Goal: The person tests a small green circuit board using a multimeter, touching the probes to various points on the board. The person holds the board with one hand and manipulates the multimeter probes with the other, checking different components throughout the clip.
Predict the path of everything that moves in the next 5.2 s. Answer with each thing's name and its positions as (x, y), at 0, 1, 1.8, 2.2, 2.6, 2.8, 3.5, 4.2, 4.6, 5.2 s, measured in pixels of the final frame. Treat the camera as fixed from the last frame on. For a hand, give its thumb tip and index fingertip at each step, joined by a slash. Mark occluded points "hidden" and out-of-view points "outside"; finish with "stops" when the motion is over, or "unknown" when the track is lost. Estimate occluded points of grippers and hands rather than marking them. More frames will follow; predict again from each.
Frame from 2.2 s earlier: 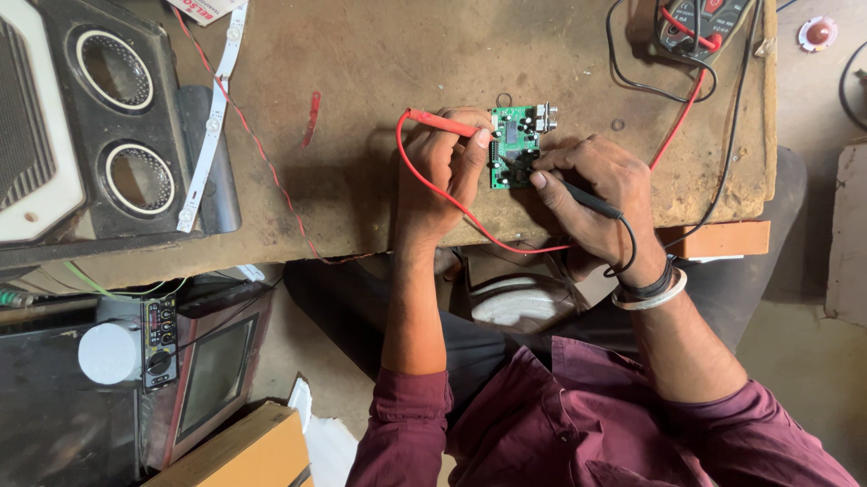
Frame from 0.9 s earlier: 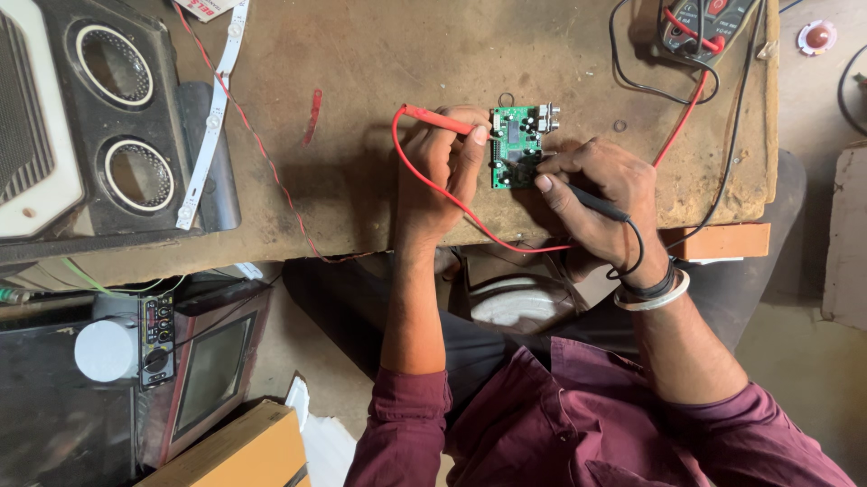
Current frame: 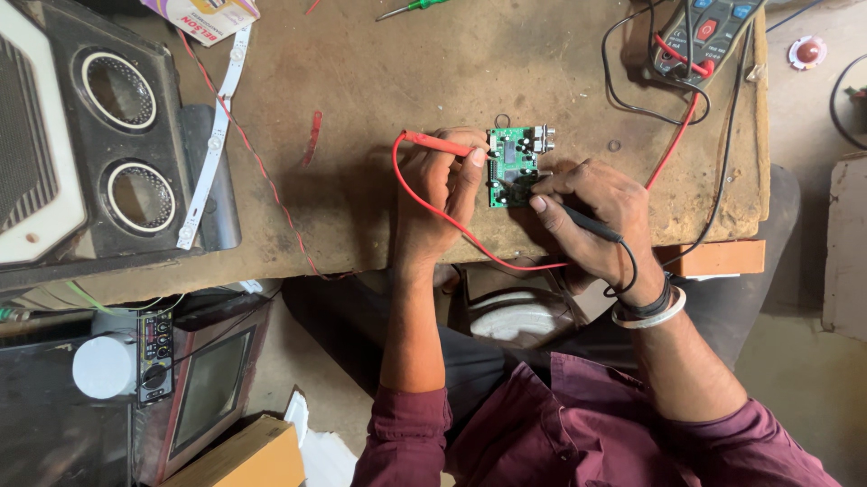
black multimeter probe: (584, 221) (599, 229) (593, 221) (598, 226) (594, 225) (594, 223) (572, 208) (566, 203) (567, 203) (573, 197)
right hand: (538, 202)/(546, 190) (559, 198)/(559, 188) (558, 199)/(555, 186) (559, 197)/(564, 189) (558, 196)/(562, 187) (558, 197)/(562, 189) (544, 197)/(545, 174) (535, 196)/(542, 172) (538, 195)/(544, 172) (541, 188)/(548, 168)

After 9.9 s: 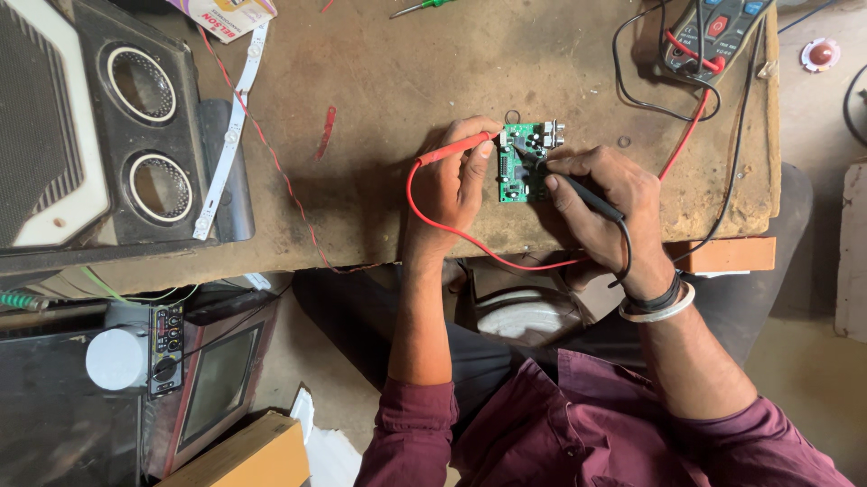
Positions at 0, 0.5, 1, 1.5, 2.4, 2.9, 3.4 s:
red multimeter probe: (455, 147) (454, 145) (444, 155) (468, 145) (474, 151) stops
left hand: (486, 139)/(494, 126) (485, 136)/(493, 125) (471, 139)/(482, 111) (495, 142)/(500, 127) stops

